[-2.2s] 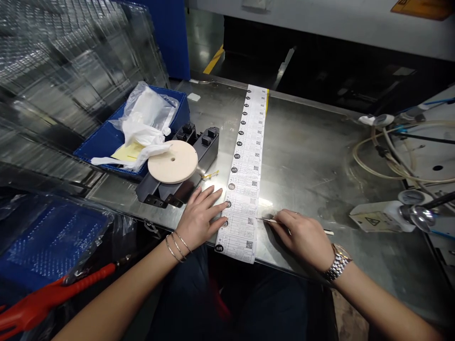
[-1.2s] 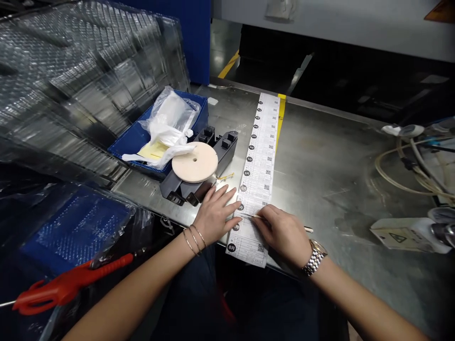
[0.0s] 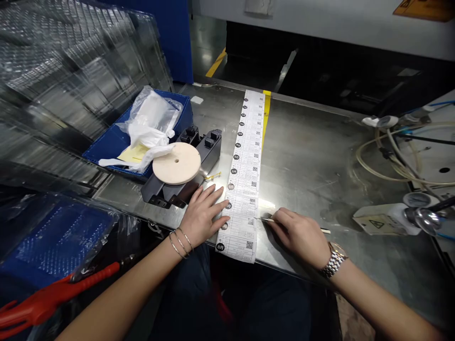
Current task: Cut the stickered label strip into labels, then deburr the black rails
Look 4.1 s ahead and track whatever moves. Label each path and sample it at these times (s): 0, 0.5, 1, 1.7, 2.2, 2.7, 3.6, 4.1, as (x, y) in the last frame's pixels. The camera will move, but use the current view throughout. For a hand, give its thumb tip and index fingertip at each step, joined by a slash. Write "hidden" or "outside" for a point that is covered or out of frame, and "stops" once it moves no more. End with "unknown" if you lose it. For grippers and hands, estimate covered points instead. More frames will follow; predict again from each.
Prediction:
slim metal utility knife: (292, 224) (286, 227) (264, 222) (278, 224) (293, 230) (282, 232) (261, 220) (261, 219)
left hand: (227, 216)/(228, 203) (225, 229)/(227, 215) (226, 220)/(227, 207) (226, 221)/(227, 207) (226, 220)/(227, 207) (220, 237)/(223, 224) (226, 219)/(226, 205) (225, 220)/(227, 207)
right hand: (269, 221)/(278, 228) (268, 223)/(273, 228) (242, 218)/(247, 223) (255, 222)/(263, 228) (270, 226)/(278, 233) (265, 229)/(268, 235) (242, 218)/(246, 221) (239, 217)/(245, 223)

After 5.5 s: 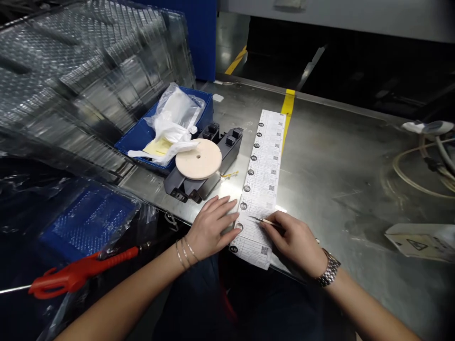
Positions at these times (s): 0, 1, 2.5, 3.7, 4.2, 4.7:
slim metal utility knife: (283, 228) (299, 230) (282, 221) (317, 233) (301, 227) (285, 220)
left hand: (239, 230)/(241, 216) (241, 218)/(242, 206) (244, 215)/(245, 202) (243, 214)/(245, 203) (242, 231)/(244, 218) (249, 215)/(249, 202)
right hand: (264, 223)/(267, 228) (274, 224)/(282, 231) (258, 215)/(264, 221) (291, 226)/(297, 233) (281, 221)/(284, 227) (261, 215)/(267, 220)

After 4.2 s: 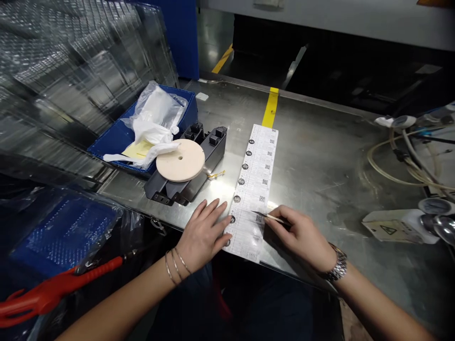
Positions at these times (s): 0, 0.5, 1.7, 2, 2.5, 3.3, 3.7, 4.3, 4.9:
white printed label strip: (254, 192) (252, 193) (253, 194) (253, 194) (255, 198) (254, 199) (255, 199) (256, 201) (252, 206)
slim metal utility knife: (287, 224) (272, 218) (303, 231) (305, 232) (289, 221) (276, 218) (298, 226) (310, 231) (276, 218)
left hand: (230, 232)/(232, 218) (237, 215)/(237, 202) (235, 214)/(237, 203) (236, 215)/(237, 203) (234, 232)/(236, 219) (239, 215)/(241, 203) stops
right hand: (267, 219)/(271, 224) (249, 214)/(255, 219) (279, 224)/(287, 232) (281, 225)/(288, 233) (271, 217)/(273, 222) (253, 213)/(258, 219) (274, 220)/(282, 227) (286, 225)/(293, 233) (252, 213)/(257, 218)

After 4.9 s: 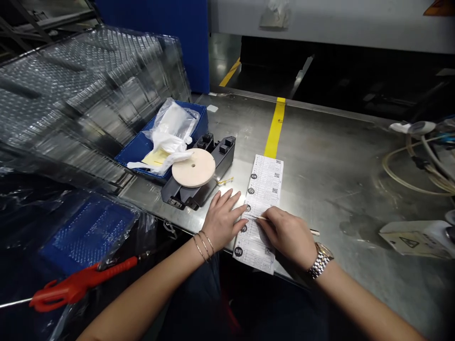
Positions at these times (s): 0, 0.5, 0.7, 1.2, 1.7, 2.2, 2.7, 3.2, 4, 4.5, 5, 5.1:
white printed label strip: (260, 211) (260, 211) (261, 211) (262, 212) (259, 214) (256, 219) (259, 217) (260, 216) (258, 225) stops
slim metal utility knife: (284, 224) (284, 223) (294, 227) (321, 238) (295, 227) (282, 219) (300, 226) (317, 233) (285, 219) (289, 221) (317, 231) (320, 232)
left hand: (247, 219)/(248, 207) (247, 219)/(247, 207) (246, 219)/(247, 207) (245, 218)/(247, 207) (241, 235)/(243, 222) (246, 214)/(246, 203) (245, 213)/(246, 203) (245, 212)/(246, 202) (250, 214)/(250, 202) stops
right hand: (261, 219)/(266, 223) (261, 218)/(266, 224) (270, 221)/(277, 228) (293, 230)/(300, 238) (277, 222)/(280, 228) (259, 214)/(263, 219) (277, 220)/(284, 227) (292, 225)/(299, 233) (262, 215)/(268, 220) (267, 215)/(271, 221) (291, 224)/(298, 233) (294, 225)/(300, 234)

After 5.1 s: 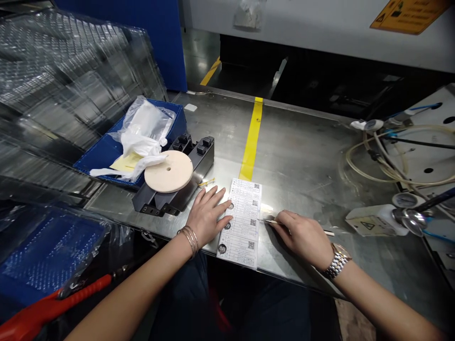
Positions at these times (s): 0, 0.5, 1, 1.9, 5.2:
white printed label strip: (242, 224) (240, 229) (240, 231) (241, 229) outside
slim metal utility knife: (296, 226) (274, 213) (264, 207) (283, 211) (322, 231)
left hand: (231, 215)/(231, 203) (229, 223)/(230, 211) (233, 208)/(233, 197) (232, 208)/(233, 197) outside
right hand: (273, 222)/(280, 229) (259, 210)/(262, 215) (243, 205)/(248, 208) (261, 208)/(268, 214) unknown

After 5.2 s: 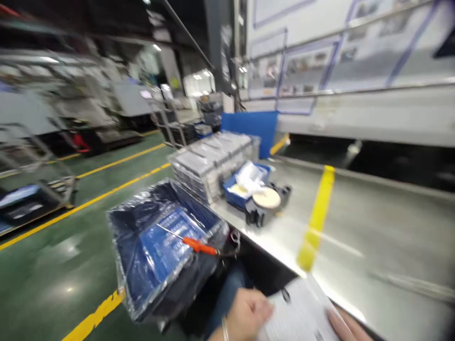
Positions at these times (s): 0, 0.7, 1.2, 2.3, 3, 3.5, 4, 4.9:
white printed label strip: (299, 313) (299, 327) (296, 336) outside outside outside outside outside
left hand: (272, 297)/(269, 307) (283, 300)/(281, 320) (282, 306)/(276, 324) (296, 313)/(288, 294) (310, 315)/(316, 333) outside outside/(312, 339) (336, 325)/outside

